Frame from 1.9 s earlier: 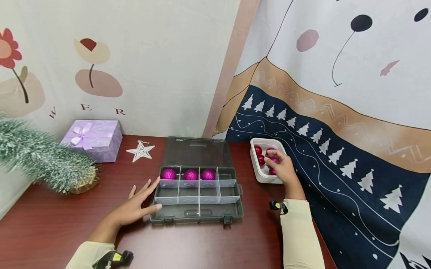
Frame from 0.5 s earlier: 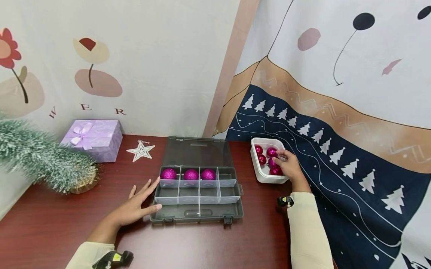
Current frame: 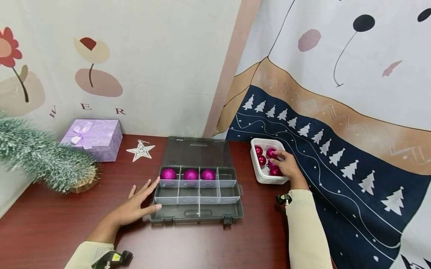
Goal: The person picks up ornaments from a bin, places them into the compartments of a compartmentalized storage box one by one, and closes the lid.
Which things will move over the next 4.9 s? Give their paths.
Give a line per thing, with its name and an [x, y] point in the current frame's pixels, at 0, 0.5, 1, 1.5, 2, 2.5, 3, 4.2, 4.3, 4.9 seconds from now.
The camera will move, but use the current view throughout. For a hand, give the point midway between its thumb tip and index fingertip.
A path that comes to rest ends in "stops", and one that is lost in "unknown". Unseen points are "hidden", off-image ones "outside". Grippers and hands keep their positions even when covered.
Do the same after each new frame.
glittery magenta ball ornament: [272, 163] [272, 161] [272, 161] [271, 162] [273, 161] [275, 160] [275, 158] [254, 159] [251, 160] [239, 165]
right hand: [268, 157] [265, 158] [264, 161] [264, 162] [266, 160] [269, 158] [270, 158] [248, 159] [245, 160] [234, 164]

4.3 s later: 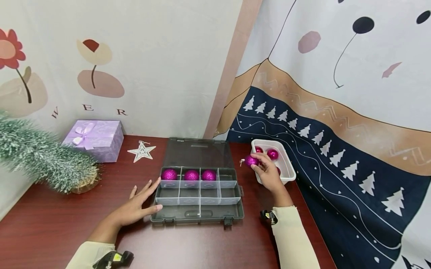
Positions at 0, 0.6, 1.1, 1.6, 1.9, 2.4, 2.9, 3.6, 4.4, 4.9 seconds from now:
glittery magenta ball ornament: [251, 161] [239, 165] [232, 170] [228, 174] stops
right hand: [245, 161] [234, 165] [227, 169] [223, 172] [224, 171] [229, 168] [244, 161] [265, 155] [260, 156] [259, 158]

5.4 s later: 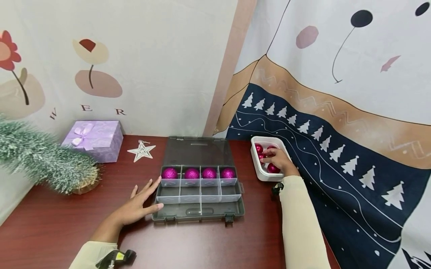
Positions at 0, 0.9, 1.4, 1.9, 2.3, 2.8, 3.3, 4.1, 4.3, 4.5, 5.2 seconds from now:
shiny crimson ball ornament: [262, 158] [263, 155] [267, 151] [266, 146] [259, 149] [252, 155] [233, 158] [215, 151] [208, 151] [198, 154] [176, 170]
right hand: [257, 157] [259, 155] [263, 150] [263, 145] [256, 145] [242, 155] [225, 157] [208, 151] [200, 151] [191, 155] [169, 172]

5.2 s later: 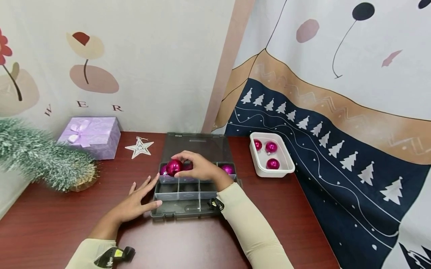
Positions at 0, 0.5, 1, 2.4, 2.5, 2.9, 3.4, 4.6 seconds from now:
shiny crimson ball ornament: [174, 167] [170, 177] [169, 182] stops
right hand: [167, 169] [162, 178] [162, 185] [212, 152] [218, 150] [236, 152] [255, 151] [264, 157]

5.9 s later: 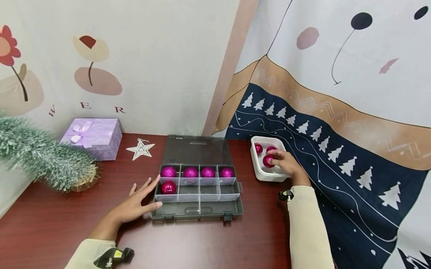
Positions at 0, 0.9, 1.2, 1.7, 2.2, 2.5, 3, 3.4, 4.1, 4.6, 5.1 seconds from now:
shiny pink ball ornament: [269, 161] [267, 150] [258, 150] [244, 149] [224, 154] [214, 156] [205, 159] [203, 162] [194, 175] [191, 182] [190, 186]
right hand: [263, 157] [261, 145] [252, 149] [239, 148] [220, 154] [209, 157] [200, 160] [198, 162] [190, 176] [186, 184] [184, 187]

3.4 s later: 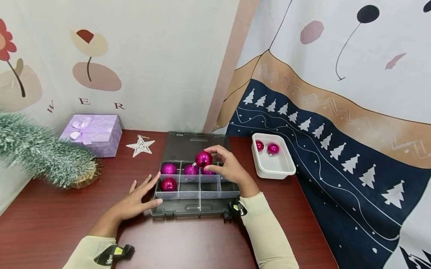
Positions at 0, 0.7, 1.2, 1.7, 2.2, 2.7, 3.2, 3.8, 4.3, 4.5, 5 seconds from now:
shiny pink ball ornament: [203, 159] [194, 172] [192, 179] [191, 183] [187, 186] stops
right hand: [199, 160] [190, 174] [186, 181] [185, 185] [185, 186] [190, 177] [210, 154] [242, 142] [253, 142] [255, 143] [255, 147]

